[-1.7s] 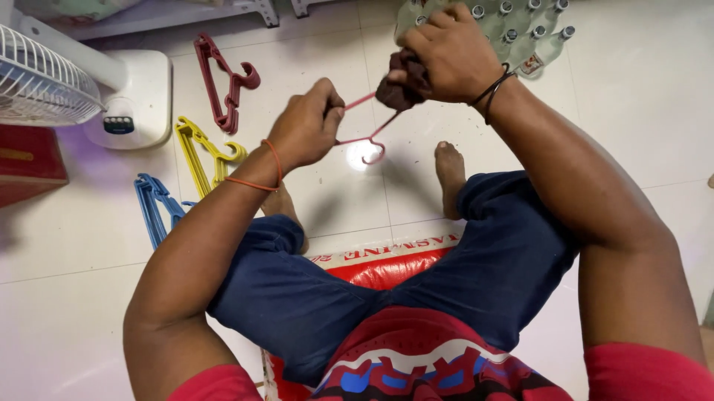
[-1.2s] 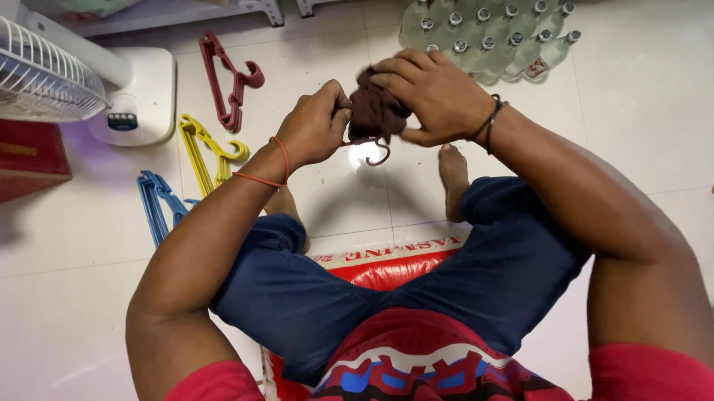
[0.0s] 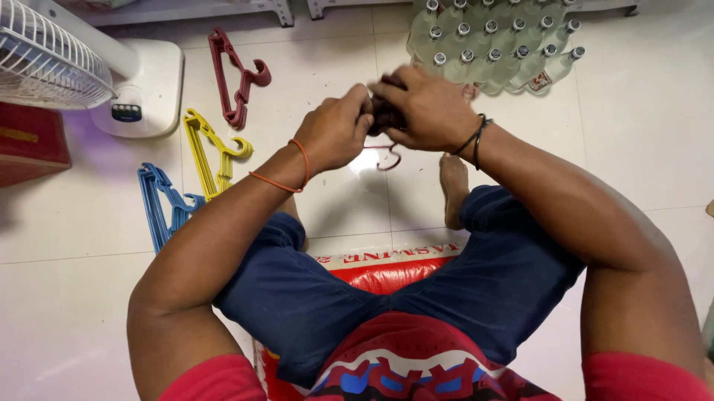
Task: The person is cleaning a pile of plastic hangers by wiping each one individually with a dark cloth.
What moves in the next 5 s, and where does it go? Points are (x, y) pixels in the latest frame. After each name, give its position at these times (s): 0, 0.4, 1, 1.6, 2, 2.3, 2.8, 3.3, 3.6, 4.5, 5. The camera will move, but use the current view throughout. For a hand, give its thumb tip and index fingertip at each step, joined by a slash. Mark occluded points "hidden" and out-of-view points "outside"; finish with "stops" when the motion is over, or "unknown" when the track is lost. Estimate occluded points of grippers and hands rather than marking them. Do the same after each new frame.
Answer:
red plastic hanger: (388, 146) (360, 119) (363, 119) (373, 126) (360, 119) (353, 108) (360, 115) (377, 119) (395, 114) (371, 140) (367, 141)
dark maroon cloth: (385, 109) (408, 88) (400, 85) (364, 98) (391, 84) (408, 70) (407, 78) (431, 61) (447, 32) (417, 55) (399, 69)
left hand: (366, 118)/(363, 113) (338, 102)/(332, 98) (334, 104)/(336, 96) (345, 103)/(347, 93) (329, 103)/(332, 92) (326, 96)/(324, 87) (332, 95)/(332, 81) (338, 91)/(351, 80) (344, 90)/(356, 90) (362, 84)/(363, 92) (361, 93)/(371, 80)
right hand: (385, 129)/(375, 86) (407, 102)/(395, 78) (390, 97)/(390, 74) (367, 103)/(364, 84) (392, 84)/(387, 75) (406, 84)/(409, 50) (411, 89)/(398, 66) (435, 75)/(433, 33) (445, 39)/(463, 6) unknown

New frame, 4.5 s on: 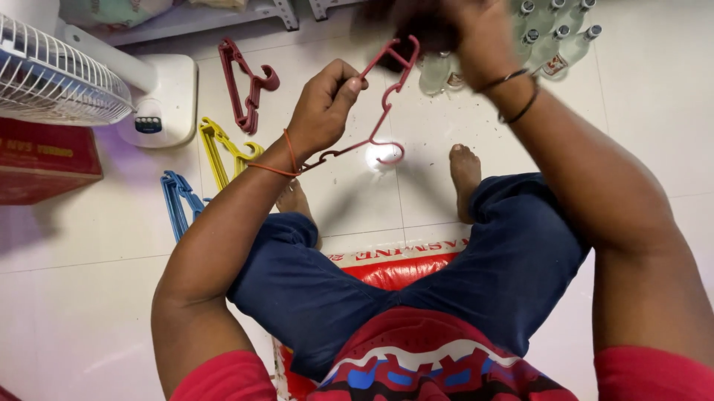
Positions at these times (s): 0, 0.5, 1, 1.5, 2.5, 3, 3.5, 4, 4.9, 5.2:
red plastic hanger: (369, 137) (366, 138) (357, 139) (364, 139) (353, 152) (362, 146) (371, 151) (373, 157) (409, 141) (376, 122)
dark maroon cloth: (409, 49) (391, 64) (388, 61) (408, 81) (474, 17) (371, 94) (373, 97) (401, 61) (410, 78) (425, 54)
left hand: (356, 82)/(359, 90) (357, 91)/(367, 77) (348, 91)/(343, 100) (365, 97)/(360, 105) (350, 90)/(345, 99) (377, 104)/(371, 99) (361, 107)/(367, 97) (373, 97)/(366, 104) (352, 102)/(359, 106) (357, 96)/(349, 100)

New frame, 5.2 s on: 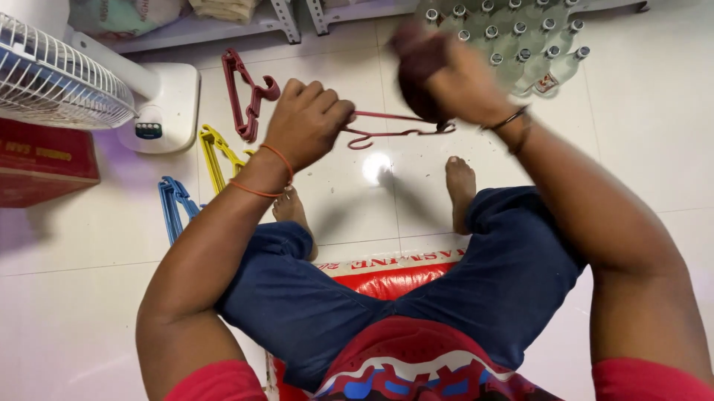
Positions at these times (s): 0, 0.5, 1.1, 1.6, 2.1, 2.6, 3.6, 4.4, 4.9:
red plastic hanger: (371, 133) (367, 116) (368, 120) (392, 149) (389, 156) (395, 167) (389, 156) (373, 143) (366, 148)
dark maroon cloth: (419, 69) (419, 71) (411, 70) (368, 91) (363, 111) (378, 107) (384, 102) (396, 110) (390, 126)
left hand: (354, 108)/(346, 112) (328, 90)/(309, 93) (290, 62)/(287, 60) (345, 77)/(340, 75) (317, 72)/(314, 70) (343, 81)/(343, 74) (333, 69)/(330, 53) (315, 65)/(314, 47) (308, 64)/(307, 51)
right hand: (408, 71)/(408, 69) (437, 83)/(427, 67) (424, 86)/(422, 61) (360, 102)/(358, 58) (375, 137)/(356, 92) (366, 137)/(382, 88) (368, 111)/(385, 87) (391, 78)/(399, 53) (378, 138)/(369, 80)

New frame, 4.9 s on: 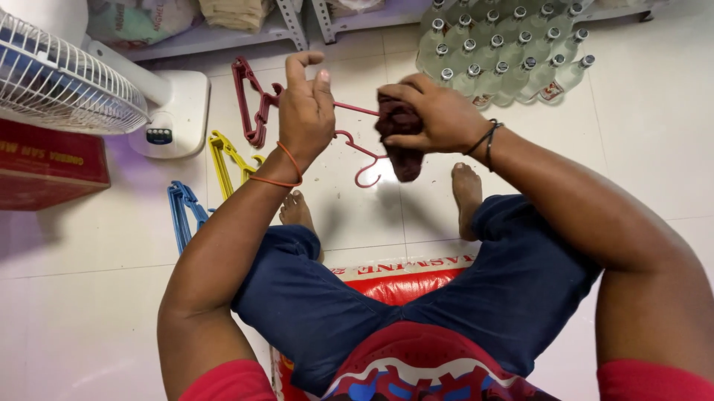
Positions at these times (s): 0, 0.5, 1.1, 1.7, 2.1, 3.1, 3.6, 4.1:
red plastic hanger: (377, 155) (408, 169) (417, 173) (426, 170) (377, 156) (363, 154) (371, 151) (380, 144)
dark maroon cloth: (400, 134) (387, 133) (389, 147) (400, 144) (398, 141) (403, 145) (410, 139) (409, 119)
left hand: (322, 73)/(321, 60) (356, 82)/(356, 68) (364, 91)/(370, 74) (363, 94)/(374, 81) (364, 90)/(368, 79) (307, 63)/(313, 51) (313, 69)/(313, 51) (303, 73)/(305, 58)
right hand: (388, 145)/(380, 88) (372, 134)/(374, 109) (373, 139)/(378, 116) (382, 142)/(385, 121) (380, 140)/(390, 122) (381, 143)/(384, 116) (388, 133)/(395, 113) (410, 112)/(410, 96)

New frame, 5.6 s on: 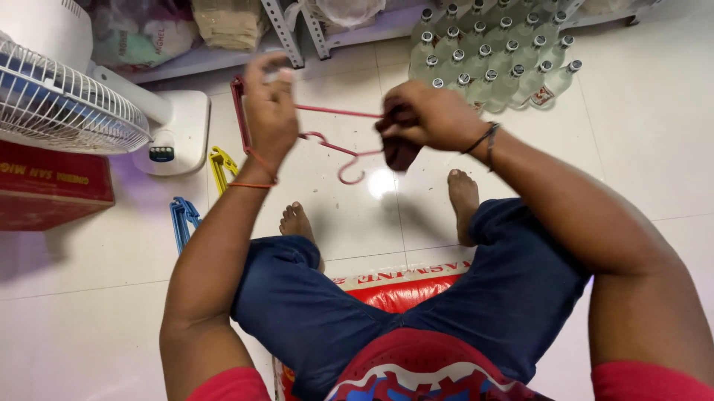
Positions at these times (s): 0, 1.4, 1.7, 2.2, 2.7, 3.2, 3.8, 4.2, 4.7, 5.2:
red plastic hanger: (358, 153) (362, 166) (344, 157) (367, 178) (408, 207) (370, 173) (370, 169) (337, 155) (347, 152) (375, 148)
dark maroon cloth: (399, 136) (392, 150) (411, 140) (395, 157) (382, 163) (389, 152) (406, 159) (415, 141) (418, 140) (442, 77)
left hand: (286, 71)/(286, 58) (299, 74)/(300, 61) (269, 75)/(270, 65) (309, 83)/(318, 66) (349, 104)/(359, 91) (326, 99)/(337, 88) (317, 106)/(334, 94) (265, 74)/(271, 62) (259, 71)/(264, 67) (368, 120)/(362, 131)
right hand: (387, 134)/(388, 103) (378, 159)/(371, 127) (396, 152)/(393, 127) (380, 161)/(381, 133) (366, 159)/(368, 134) (375, 158)/(372, 131) (384, 165)/(383, 142) (404, 149)/(405, 119) (413, 135)/(406, 116) (463, 57)/(462, 46)

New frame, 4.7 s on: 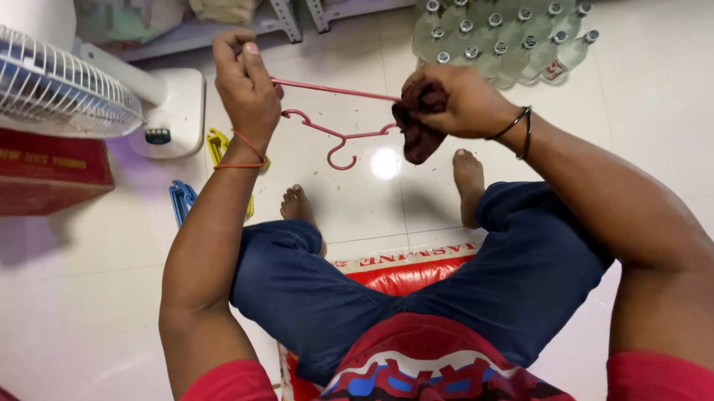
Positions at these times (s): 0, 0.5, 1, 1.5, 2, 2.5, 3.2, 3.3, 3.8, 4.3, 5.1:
red plastic hanger: (345, 135) (374, 129) (381, 128) (387, 146) (375, 167) (367, 146) (368, 151) (369, 149) (366, 153) (366, 167) (357, 141)
dark maroon cloth: (421, 120) (447, 50) (415, 76) (483, 38) (427, 123) (379, 109) (420, 71) (398, 97) (396, 120) (376, 135) (408, 111)
left hand: (247, 47)/(253, 43) (367, 99)/(361, 112) (362, 98)/(363, 117) (367, 104)/(367, 125) (372, 122)/(364, 130) (361, 119)/(358, 117) (368, 114)/(358, 124) (369, 114)/(358, 123) (375, 123)/(361, 128) (363, 129)/(359, 116) (350, 124)/(347, 121)
right hand: (415, 115)/(408, 95) (470, 28)/(469, 15) (417, 78)/(399, 64) (490, 11)/(489, 16) (407, 105)/(406, 86) (384, 130)/(369, 88) (433, 51)/(436, 37) (425, 82)/(410, 23) (413, 116)/(422, 102) (395, 120)/(393, 120) (417, 111)/(426, 95)

